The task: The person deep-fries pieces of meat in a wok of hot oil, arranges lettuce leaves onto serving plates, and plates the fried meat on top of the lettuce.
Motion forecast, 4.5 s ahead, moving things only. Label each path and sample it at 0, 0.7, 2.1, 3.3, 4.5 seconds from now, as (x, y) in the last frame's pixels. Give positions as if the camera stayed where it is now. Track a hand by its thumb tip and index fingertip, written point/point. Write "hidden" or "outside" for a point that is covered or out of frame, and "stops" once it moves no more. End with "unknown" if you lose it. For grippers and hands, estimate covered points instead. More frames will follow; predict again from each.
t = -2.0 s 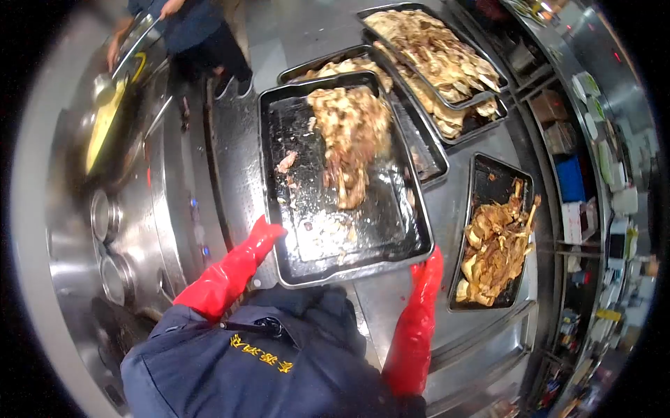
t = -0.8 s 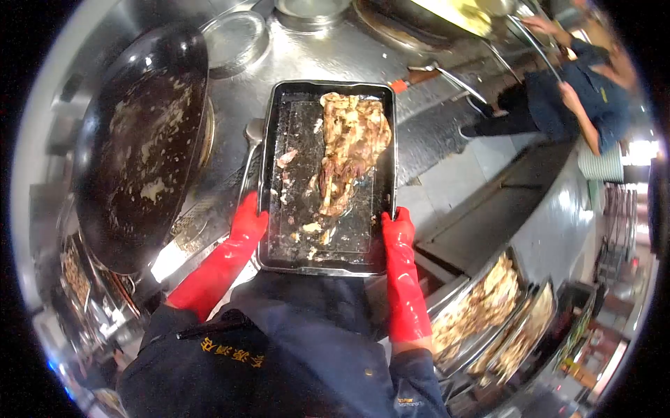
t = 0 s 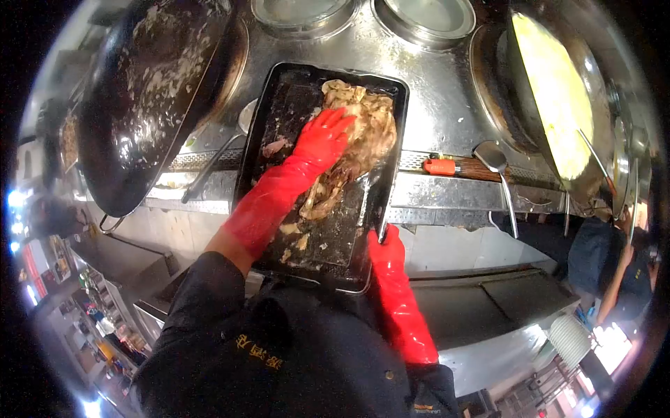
black metal tray: (322, 176) (319, 161) stops
small meat piece with long bone: (319, 193) (318, 201) (150, 135) hidden (141, 124)
large pale meat piece: (343, 125) (343, 125) (343, 125) (300, 114) (282, 181)
left hand: (335, 133)/(340, 117) (319, 186)/(310, 154) (148, 134)/(143, 115) (296, 132)/(289, 117) (257, 188)/(277, 175)
right hand: (372, 233)/(382, 230) (352, 211)/(364, 195) (363, 124)/(375, 114) (300, 99)/(303, 92) (270, 125)/(271, 107)

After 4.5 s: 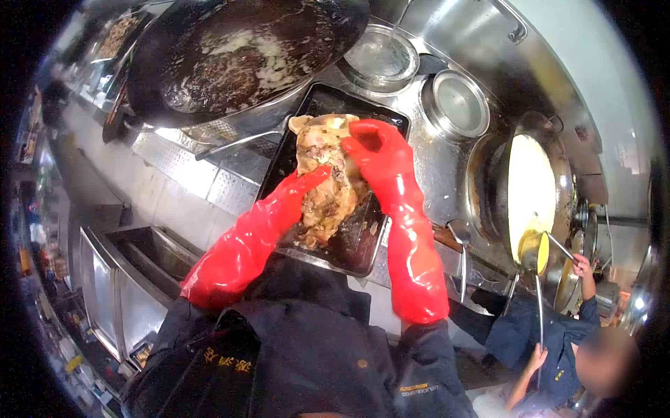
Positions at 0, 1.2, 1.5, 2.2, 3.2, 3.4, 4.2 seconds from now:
large pale meat piece: (327, 176) (259, 189) (239, 188) (243, 189) (260, 170) (266, 169) (256, 160)
left hand: (326, 167)/(334, 168) (266, 181)/(288, 185) (243, 184)/(274, 174) (253, 177)/(280, 174) (269, 156)/(290, 156) (270, 153)/(292, 154) (264, 145)/(289, 144)
right hand: (361, 132)/(364, 122) (295, 146)/(304, 142) (309, 145)/(312, 142) (289, 165)/(290, 153) (298, 166)/(299, 159) (351, 163)/(359, 154) (306, 162)/(319, 155)

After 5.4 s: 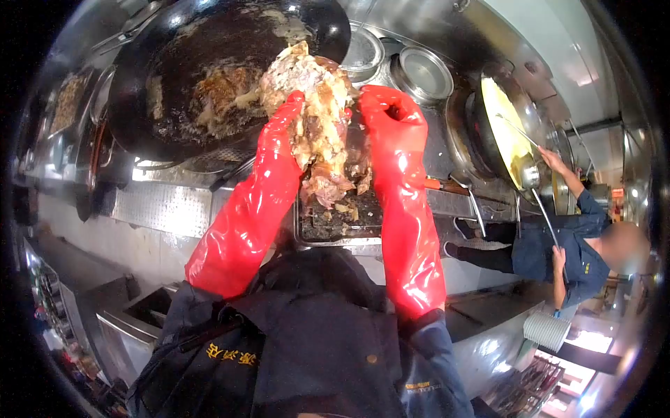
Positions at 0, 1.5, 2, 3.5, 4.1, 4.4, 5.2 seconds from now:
large pale meat piece: (312, 117) (260, 98) (270, 61) (273, 56) (273, 56) (273, 56) hidden
large brownish meat piece: (358, 157) (358, 157) (358, 157) (367, 105) (386, 111) (409, 95) (383, 90)
left hand: (300, 95)/(323, 91) (249, 93)/(261, 92) (309, 140)/(306, 131) (361, 148)/(361, 131) (373, 101)/(390, 98) (385, 95)/(393, 85) (370, 106)/(388, 90)
right hand: (366, 101)/(369, 94) (270, 77)/(279, 73) (331, 46)/(333, 36) (377, 103)/(374, 99) (399, 108)/(407, 102) (440, 118)/(450, 101) (421, 123)/(424, 103)

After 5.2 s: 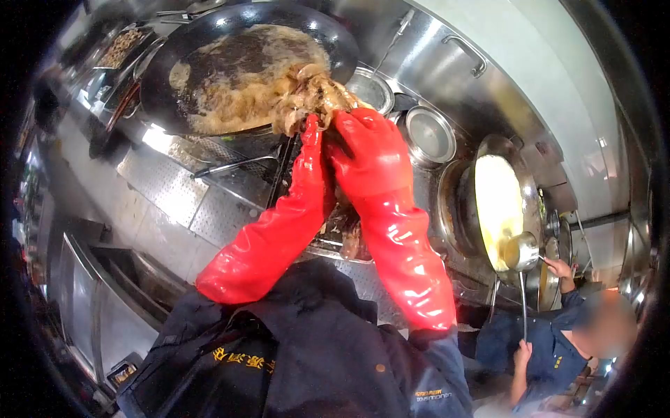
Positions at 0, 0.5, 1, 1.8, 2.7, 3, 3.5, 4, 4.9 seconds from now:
large brownish meat piece: (317, 104) (306, 115) (301, 116) (321, 129) (322, 127) (325, 132) (324, 132) (337, 141) (172, 97)
left hand: (308, 119)/(340, 114) (298, 124)/(325, 119) (290, 122)/(316, 120) (296, 107)/(321, 101) (299, 107)/(324, 98) (303, 109)/(325, 101) (307, 111)/(326, 104) (326, 124)/(339, 117) (166, 73)/(169, 76)
right hand: (345, 140)/(347, 118) (333, 144)/(335, 131) (330, 142)/(334, 128) (347, 190)/(358, 166) (351, 187)/(359, 167) (385, 175)/(388, 165) (367, 178)/(371, 172) (337, 196)/(362, 171) (190, 104)/(191, 92)

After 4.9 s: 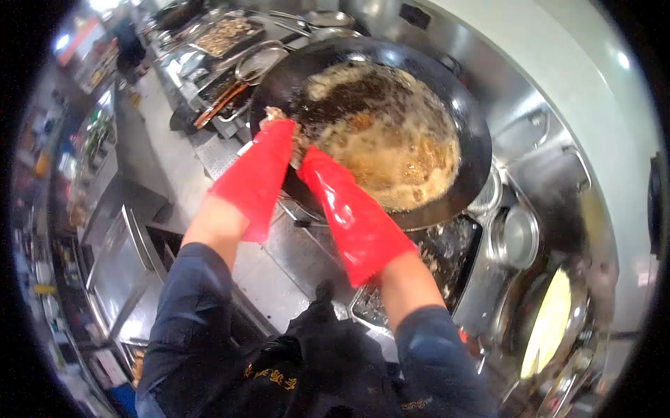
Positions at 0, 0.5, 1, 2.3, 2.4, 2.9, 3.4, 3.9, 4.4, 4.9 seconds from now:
black metal tray: (421, 266) (419, 271) (403, 291) (309, 323) (297, 318) (218, 287) (166, 245) (114, 264) (137, 302) (137, 302)
large brownish meat piece: (288, 134) (331, 148) hidden hidden hidden hidden hidden hidden hidden hidden
small pink meat scrap: hidden (423, 252) (408, 282) (334, 324) (335, 306) hidden hidden hidden hidden hidden
left hand: (286, 105)/(288, 108) (284, 242)/(278, 220) (346, 334)/(345, 319) (289, 389)/(287, 380) (281, 386)/(278, 377) (240, 355)/(235, 348) (203, 316)/(200, 310) (172, 279)/(174, 280) (193, 334)/(191, 340) (240, 405)/(243, 406)
right hand: (312, 157)/(315, 141) (467, 281)/(481, 272) (436, 353)/(439, 346) (338, 325)/(338, 322) (341, 306)/(340, 302) (288, 277)/(294, 259) (237, 233)/(240, 222) (170, 239)/(176, 237) (145, 253)/(148, 253) (209, 322)/(208, 319)

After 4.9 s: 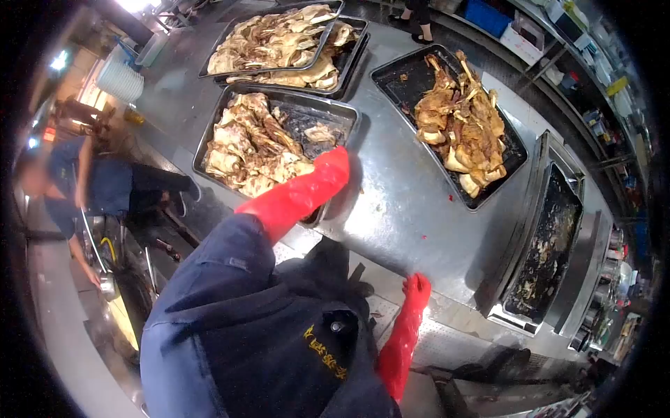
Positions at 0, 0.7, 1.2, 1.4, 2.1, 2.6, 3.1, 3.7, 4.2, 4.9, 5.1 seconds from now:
black metal tray: (277, 148) (341, 194) (338, 261) (336, 275) (242, 350) (226, 353) stops
large pale meat piece: (283, 172) (354, 238) (328, 301) (306, 310) (210, 366) (195, 366) (194, 367) (190, 366) (209, 367) (182, 382) (179, 389)
small meat piece with long bone: hidden (289, 199) (251, 259) (239, 279) (211, 329) (198, 345) (198, 355) (191, 357) (196, 370) outside hidden
pile of bone-in meat: (246, 141) (311, 166) (330, 245) (339, 259) (242, 347) (226, 357) stops
left hand: (344, 164)/(341, 161) (287, 141)/(282, 125) (331, 180)/(329, 169) (365, 189)/(366, 176) (270, 322)/(280, 311) (229, 355)/(239, 353) (209, 362)/(214, 369) (193, 357)/(199, 368) (194, 368)/(204, 376) outside outside
right hand: (411, 278)/(415, 275) (395, 262)/(411, 264) (346, 327)/(347, 331) (310, 342)/(308, 345) (193, 365)/(191, 367) (188, 351)/(186, 354) (198, 348)/(199, 350) (186, 358)/(187, 357) (205, 372)/(211, 371) (176, 382)/(185, 383) (172, 385)/(178, 384)

